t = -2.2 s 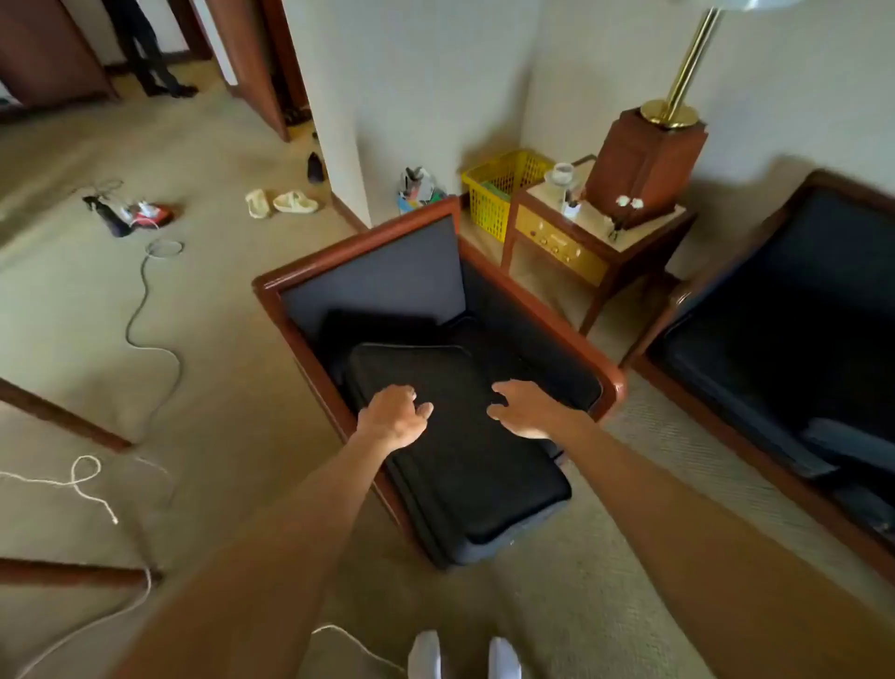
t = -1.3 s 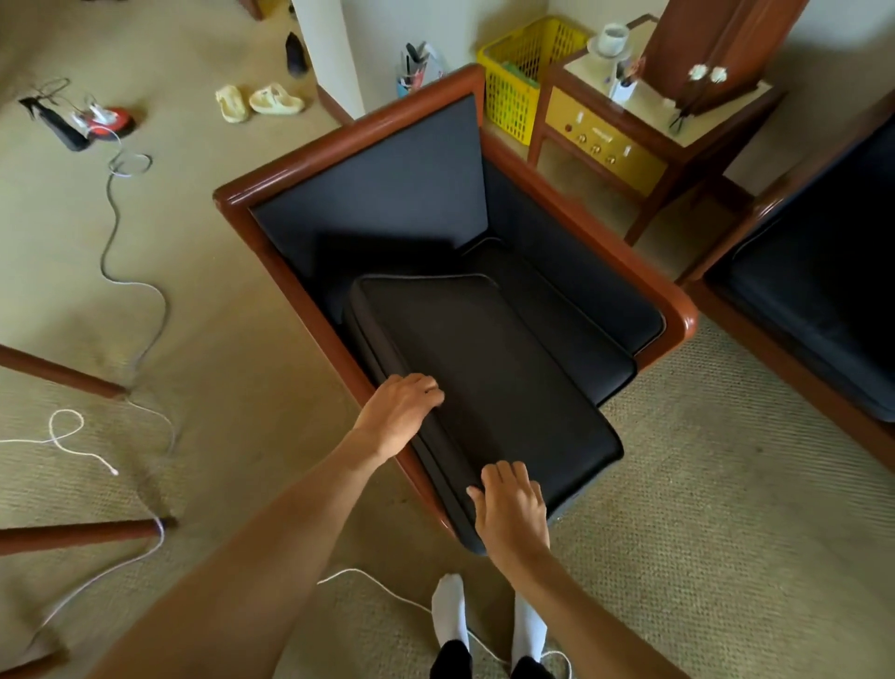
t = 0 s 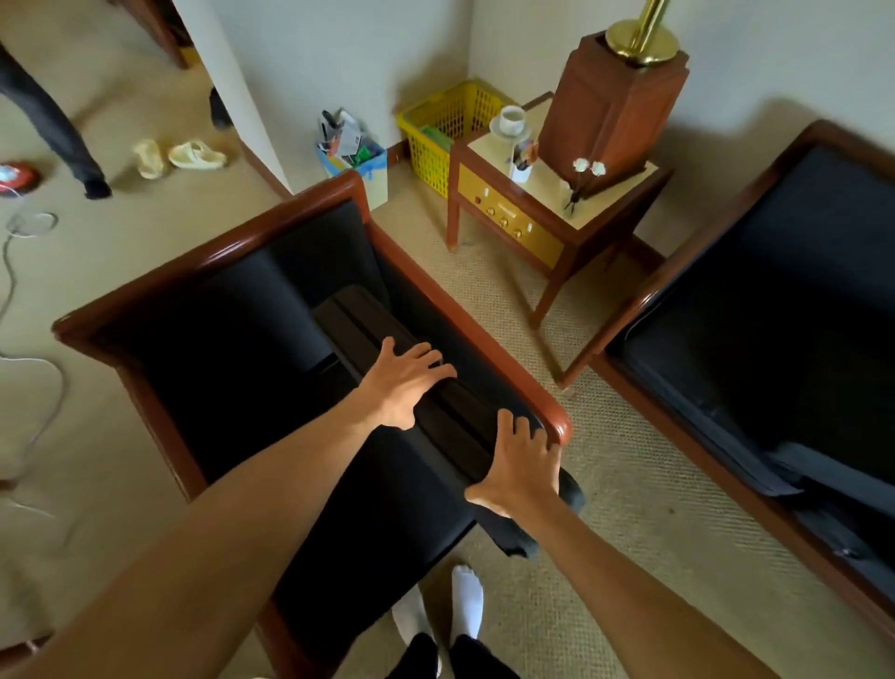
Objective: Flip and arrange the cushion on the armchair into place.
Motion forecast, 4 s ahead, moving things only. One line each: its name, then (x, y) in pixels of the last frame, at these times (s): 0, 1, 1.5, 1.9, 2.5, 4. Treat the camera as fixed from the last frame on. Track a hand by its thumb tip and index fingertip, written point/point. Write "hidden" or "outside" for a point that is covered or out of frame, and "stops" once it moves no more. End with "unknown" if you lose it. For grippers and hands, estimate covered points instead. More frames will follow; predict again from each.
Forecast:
black rectangular cushion: (445, 417) (412, 370) (372, 350) (366, 356) (305, 377) (313, 403)
left hand: (404, 414)/(448, 366) (380, 381)/(368, 298) (275, 409)/(240, 311) (313, 413)/(267, 321) (229, 462)/(183, 370) (227, 439)/(219, 348)
right hand: (469, 488)/(504, 411) (446, 359)/(443, 261) (423, 335)/(409, 274) (384, 360)/(354, 286) (345, 354)/(307, 260) (380, 439)/(375, 366)

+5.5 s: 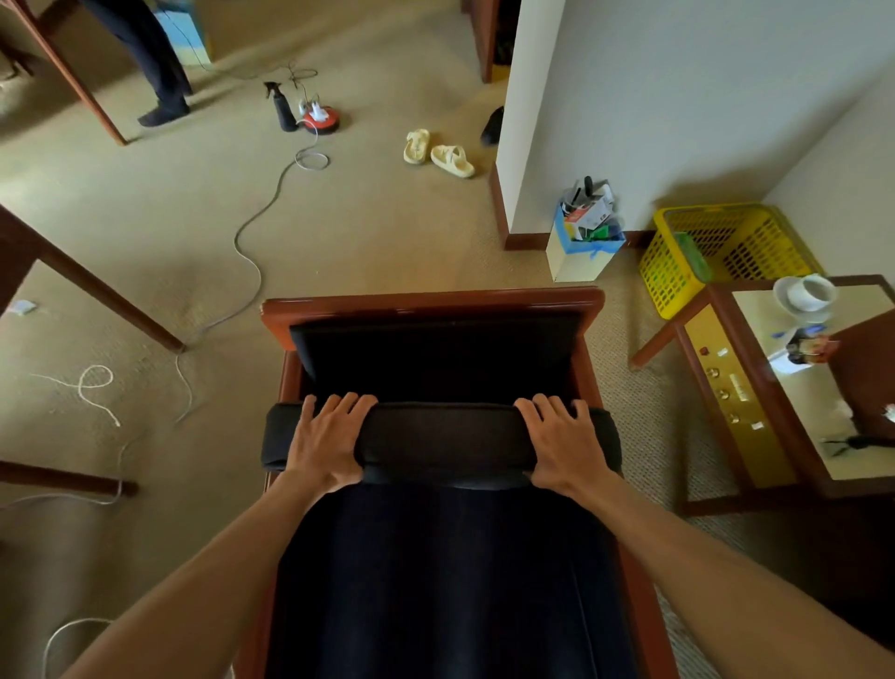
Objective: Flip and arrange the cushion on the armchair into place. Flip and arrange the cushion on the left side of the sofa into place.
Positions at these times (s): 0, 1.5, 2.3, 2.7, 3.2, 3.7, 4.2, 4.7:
black rectangular cushion: (442, 445) (441, 390) (457, 418) (457, 418) hidden hidden hidden hidden
left hand: (367, 477)/(372, 406) (392, 384)/(383, 328) (465, 334)/(452, 325) outside unknown
right hand: (532, 486)/(525, 412) (493, 381)/(515, 328) (573, 356)/(573, 332) outside unknown

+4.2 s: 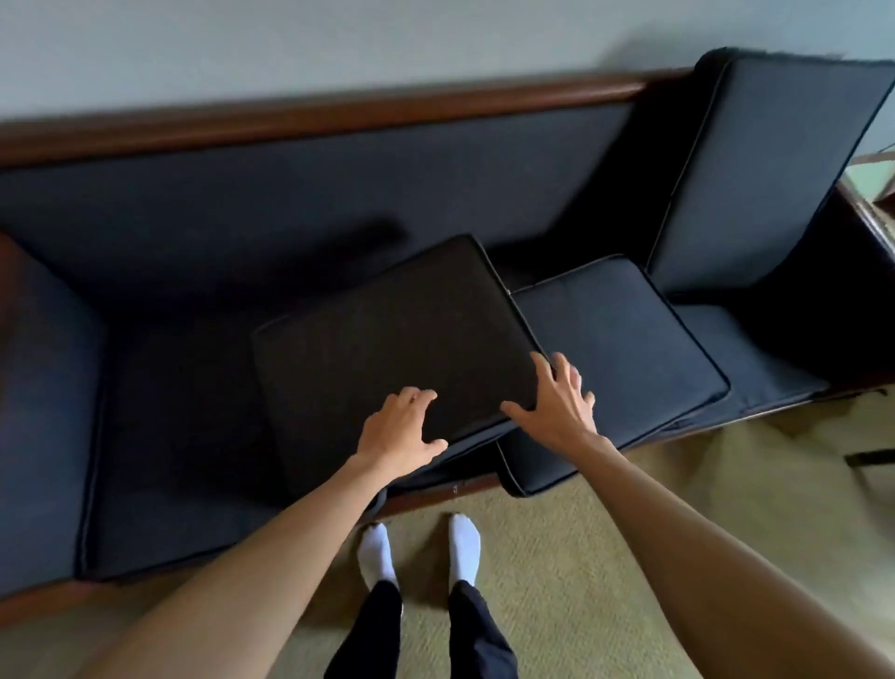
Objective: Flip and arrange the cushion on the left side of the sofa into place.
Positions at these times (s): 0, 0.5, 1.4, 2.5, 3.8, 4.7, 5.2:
black rectangular cushion: (399, 364) (397, 374) (322, 342) (247, 275) (200, 297) (207, 270) (206, 265)
left hand: (447, 441)/(433, 393) (461, 456)/(445, 398) (325, 371)/(272, 285) (162, 272)/(142, 182) (65, 290)/(73, 210) (69, 242)/(53, 150) (62, 231)/(65, 150)
right hand: (503, 403)/(535, 356) (513, 379)/(544, 363) (326, 201)/(388, 194) (284, 204)/(256, 134) (193, 271)/(189, 204) (195, 216)/(193, 138) (223, 216)/(192, 132)

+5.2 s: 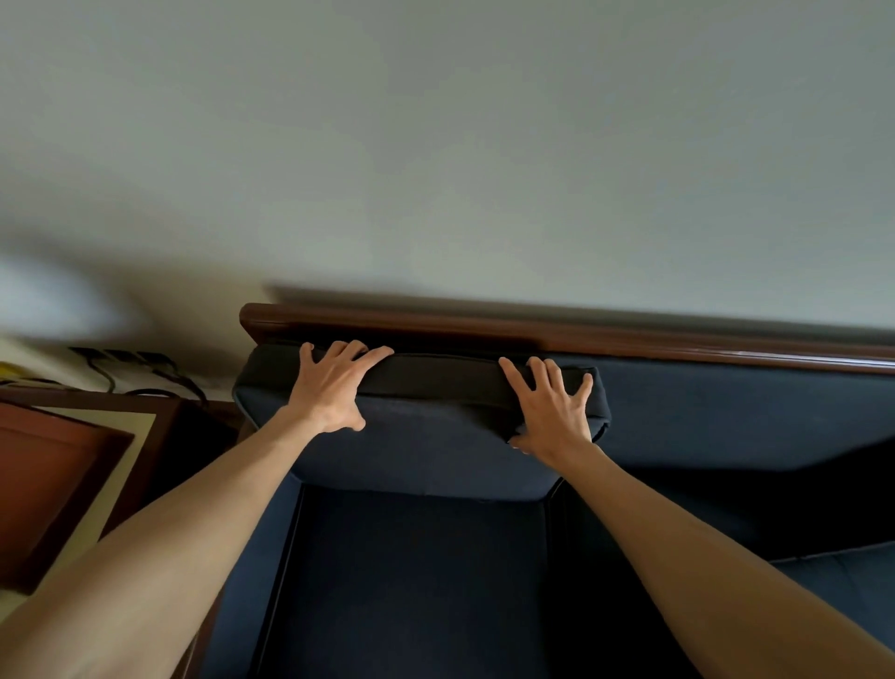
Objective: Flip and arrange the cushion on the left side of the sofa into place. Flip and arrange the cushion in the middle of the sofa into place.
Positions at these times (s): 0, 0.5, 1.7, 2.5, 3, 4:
black rectangular cushion: (424, 420) (424, 419) (542, 441) stops
black rectangular cushion: (846, 602) (846, 602) (846, 602) (816, 666) outside outside
left hand: (362, 427)/(388, 346) (364, 419)/(385, 338) outside outside outside outside
right hand: (509, 437)/(510, 352) (510, 431)/(511, 347) outside outside outside outside

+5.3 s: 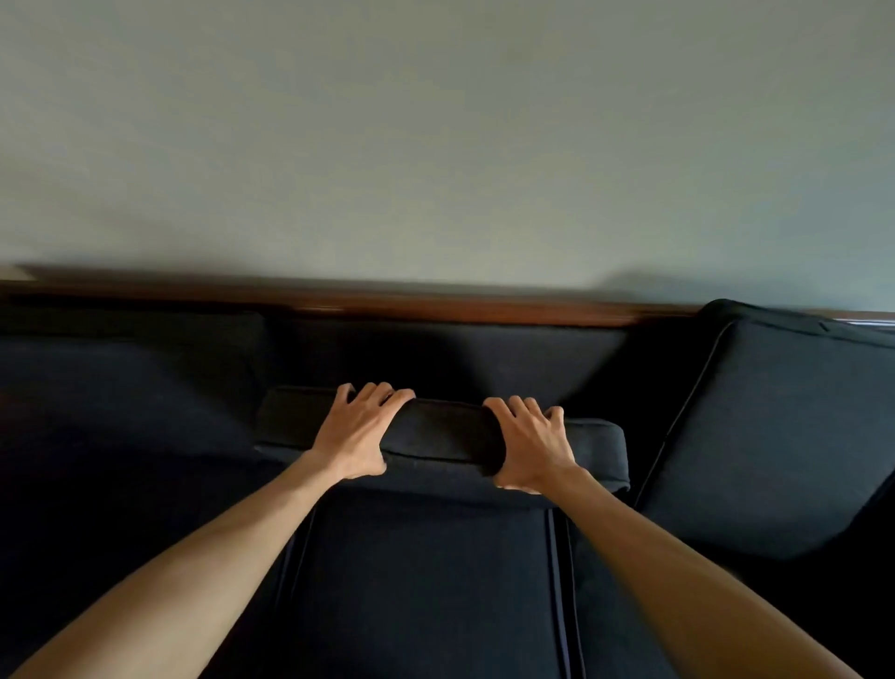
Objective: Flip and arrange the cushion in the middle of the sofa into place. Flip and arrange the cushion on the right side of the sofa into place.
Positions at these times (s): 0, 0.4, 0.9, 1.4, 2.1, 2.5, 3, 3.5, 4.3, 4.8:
black rectangular cushion: (442, 445) (426, 431) (430, 407) (428, 390) (425, 390) (416, 395) stops
black rectangular cushion: (783, 427) (783, 427) (783, 427) (783, 427) (783, 427) (783, 427) (783, 427) (783, 427) (796, 479) (711, 483)
left hand: (380, 466)/(407, 393) (362, 440)/(390, 375) (370, 413)/(394, 350) (376, 376)/(389, 314) (370, 368)/(383, 312) (435, 362)/(431, 331) (760, 369)/(745, 353) (839, 379)/(831, 317) outside (792, 570)/(749, 444)
right hand: (496, 481)/(489, 407) (469, 458)/(477, 388) (469, 425)/(476, 356) (470, 372)/(484, 317) (469, 368)/(481, 316) (514, 361)/(515, 328) (835, 385)/(811, 364) outside outside outside

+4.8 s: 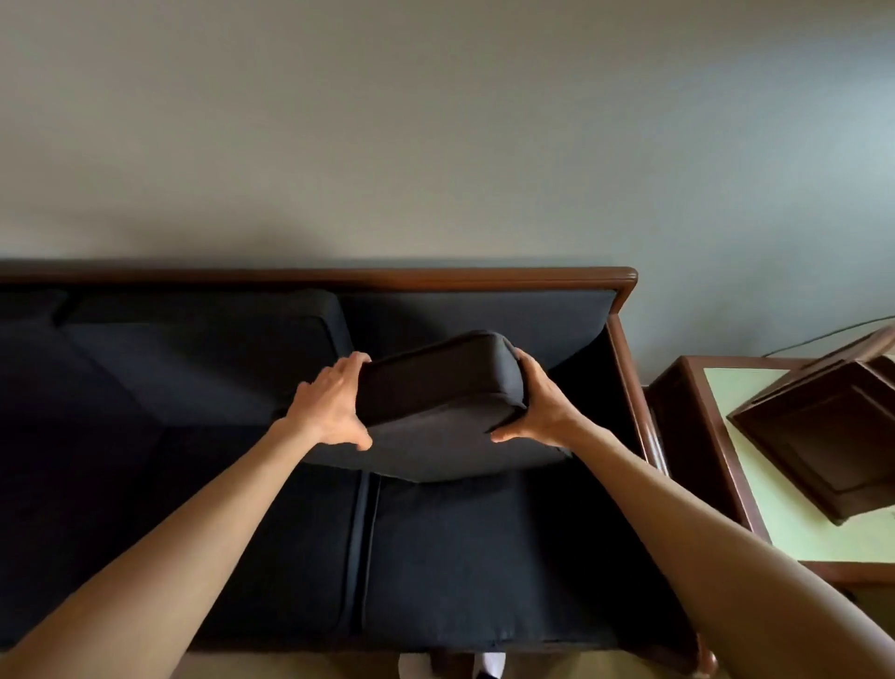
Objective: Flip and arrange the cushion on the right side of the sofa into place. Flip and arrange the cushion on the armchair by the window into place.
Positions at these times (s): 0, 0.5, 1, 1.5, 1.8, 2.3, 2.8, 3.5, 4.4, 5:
black rectangular cushion: (434, 413) (401, 416) (449, 447) (459, 463) (458, 445) (487, 375) (484, 355) (486, 351) (543, 366) (543, 366)
left hand: (373, 450)/(370, 361) (378, 423)/(396, 346) (346, 461)/(361, 391) (419, 495)/(421, 411) (423, 460)/(439, 392) (456, 380)/(478, 331) (455, 357)/(471, 297) (455, 342)/(464, 299) (592, 238)/(569, 231) outside
right hand: (490, 439)/(509, 349) (470, 455)/(477, 385) (489, 463)/(476, 402) (506, 488)/(495, 409) (520, 457)/(505, 396) (542, 392)/(533, 336) (532, 360)/(536, 299) (534, 344)/(543, 297) (675, 261)/(672, 241) outside

